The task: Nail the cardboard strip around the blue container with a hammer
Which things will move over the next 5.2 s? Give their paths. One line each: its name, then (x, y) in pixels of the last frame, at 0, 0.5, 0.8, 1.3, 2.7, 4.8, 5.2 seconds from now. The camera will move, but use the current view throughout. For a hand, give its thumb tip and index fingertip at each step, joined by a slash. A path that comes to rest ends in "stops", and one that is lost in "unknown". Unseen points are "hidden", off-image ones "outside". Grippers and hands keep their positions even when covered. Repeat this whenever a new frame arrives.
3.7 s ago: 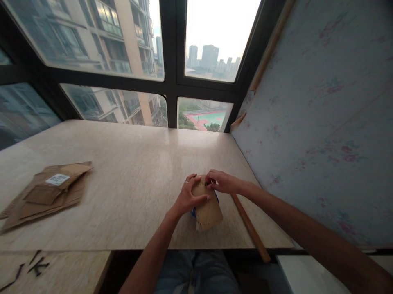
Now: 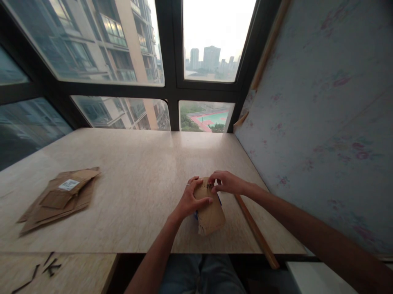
hammer with wooden handle: (249, 220) (249, 220) (249, 220) (249, 220) (250, 216) (243, 201) (254, 205)
small black nail: hidden hidden hidden hidden hidden (48, 258) (148, 209)
left hand: (211, 200)/(204, 181) (211, 200)/(203, 181) (211, 200)/(203, 182) (211, 200)/(204, 182) (209, 196)/(201, 178) (54, 251)/(57, 248) (149, 205)/(148, 206)
right hand: (208, 187)/(211, 185) (209, 187)/(210, 185) (207, 185)/(210, 186) (207, 185)/(210, 186) (243, 206)/(242, 203) (246, 215)/(248, 215) (249, 207)/(250, 211)

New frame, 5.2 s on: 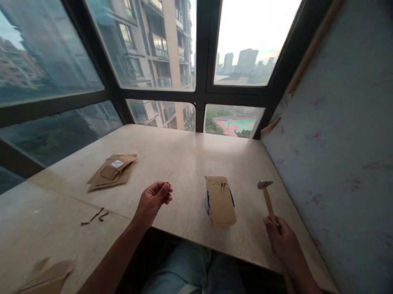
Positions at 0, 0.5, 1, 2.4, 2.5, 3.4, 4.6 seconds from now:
hammer with wooden handle: (272, 216) (261, 214) (250, 213) (245, 216) (246, 217) (257, 202) (244, 204)
small black nail: (169, 189) (218, 182) (219, 182) stops
left hand: (170, 186)/(169, 188) (217, 182)/(217, 182) (218, 182)/(219, 183) (218, 182)/(221, 184) stops
right hand: (265, 215)/(266, 221) (253, 212)/(251, 217) (240, 208)/(243, 216) (234, 209)/(237, 213) (233, 209)/(238, 214) (255, 205)/(250, 213) (240, 207)/(241, 217)

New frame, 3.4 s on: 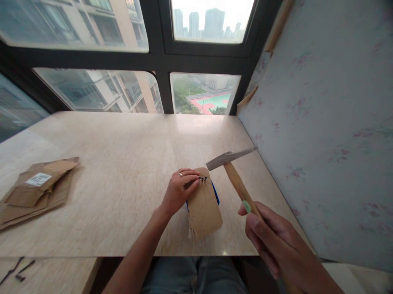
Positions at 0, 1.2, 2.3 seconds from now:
hammer with wooden handle: (247, 203) (231, 205) (230, 205)
right hand: (248, 213)/(240, 217) (227, 212)/(229, 222) (230, 216)/(232, 229)

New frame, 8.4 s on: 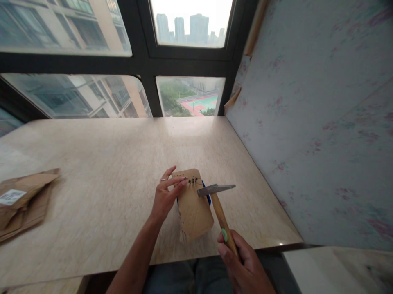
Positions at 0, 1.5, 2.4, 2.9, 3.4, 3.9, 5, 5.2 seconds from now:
hammer with wooden handle: (224, 227) (224, 226) (219, 205) (218, 203) (219, 204) stops
left hand: (186, 181)/(186, 179) (185, 185)/(188, 184) (185, 185)/(189, 185) (185, 184)/(188, 186) (185, 184)/(189, 186) (186, 184)/(189, 185) (186, 184)/(191, 185) (187, 184)/(192, 187)
right hand: (221, 243)/(217, 247) (220, 242)/(217, 246) (215, 216)/(216, 225) (214, 215)/(215, 224) (216, 216)/(217, 225) stops

